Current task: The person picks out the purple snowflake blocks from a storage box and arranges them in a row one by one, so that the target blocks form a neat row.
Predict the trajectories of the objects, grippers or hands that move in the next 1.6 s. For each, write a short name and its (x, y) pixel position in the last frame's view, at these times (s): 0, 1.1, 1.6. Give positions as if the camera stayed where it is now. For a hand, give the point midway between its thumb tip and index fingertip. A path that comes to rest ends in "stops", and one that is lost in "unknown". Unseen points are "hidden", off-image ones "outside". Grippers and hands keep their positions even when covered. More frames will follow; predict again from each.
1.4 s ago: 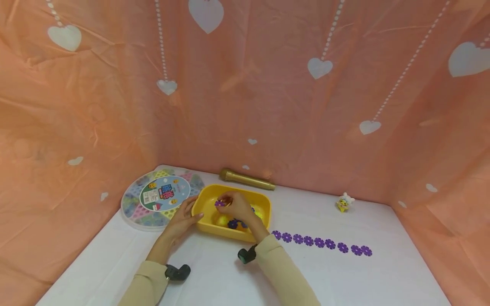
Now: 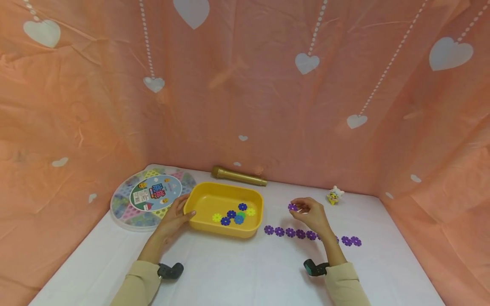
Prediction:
purple snowflake block: (293, 207) (372, 238) hidden
right hand: (289, 208) (368, 239) unknown

